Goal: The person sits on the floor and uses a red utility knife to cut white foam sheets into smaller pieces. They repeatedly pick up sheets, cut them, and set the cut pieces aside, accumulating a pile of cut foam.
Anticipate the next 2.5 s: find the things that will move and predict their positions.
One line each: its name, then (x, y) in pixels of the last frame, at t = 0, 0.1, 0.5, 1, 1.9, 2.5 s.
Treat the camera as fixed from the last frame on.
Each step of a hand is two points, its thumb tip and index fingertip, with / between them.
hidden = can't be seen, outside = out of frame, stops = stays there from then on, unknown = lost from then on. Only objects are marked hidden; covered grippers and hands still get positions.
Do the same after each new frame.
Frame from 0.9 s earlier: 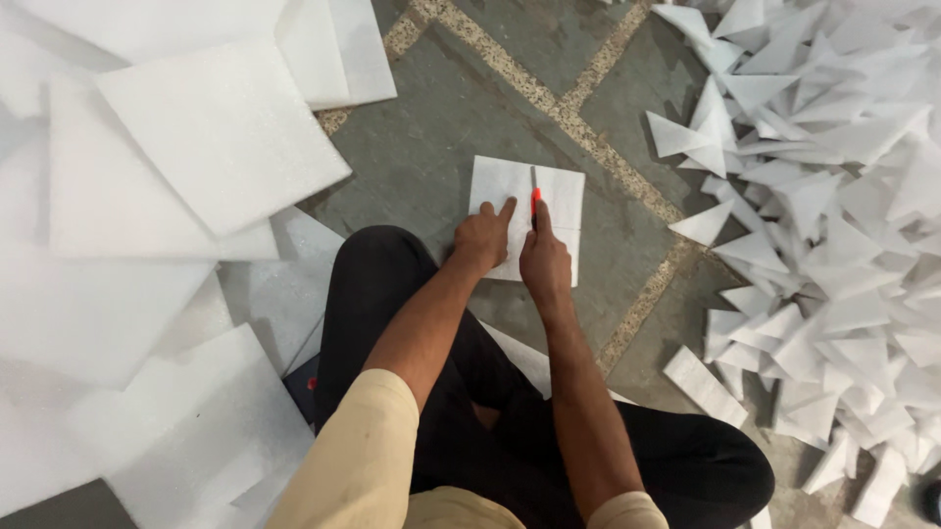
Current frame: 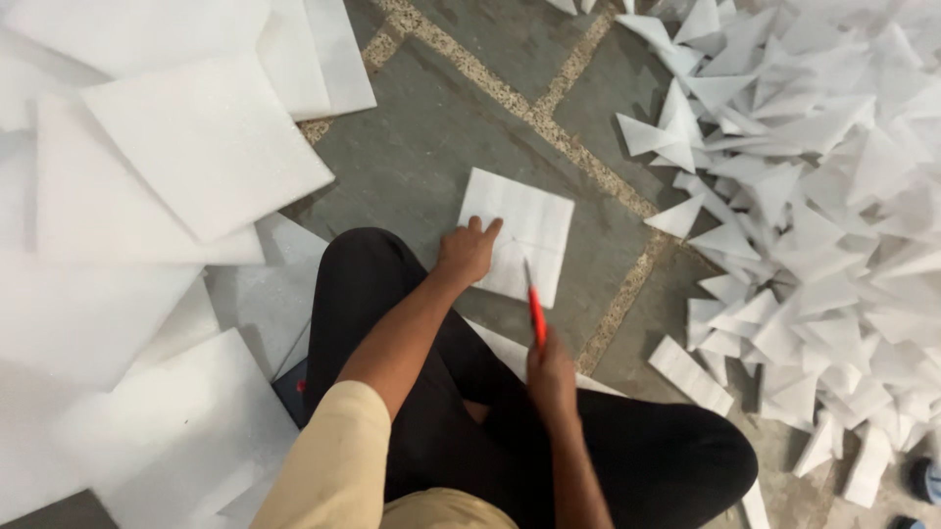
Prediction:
red utility knife: (535, 309) (559, 287) (583, 279) (546, 278) (539, 281) (568, 310)
small white foam sheet: (513, 238) (519, 248) (516, 267) (516, 268) (515, 326) (523, 347)
left hand: (481, 252)/(497, 216) (481, 258)/(498, 224) (488, 249)/(470, 216) (527, 268)/(517, 238) (506, 319)/(512, 277) (510, 340)/(512, 288)
right hand: (536, 346)/(548, 324) (551, 312)/(558, 299) (558, 286)/(558, 282) (532, 284)/(531, 270) (509, 311)/(539, 276) (551, 320)/(566, 314)

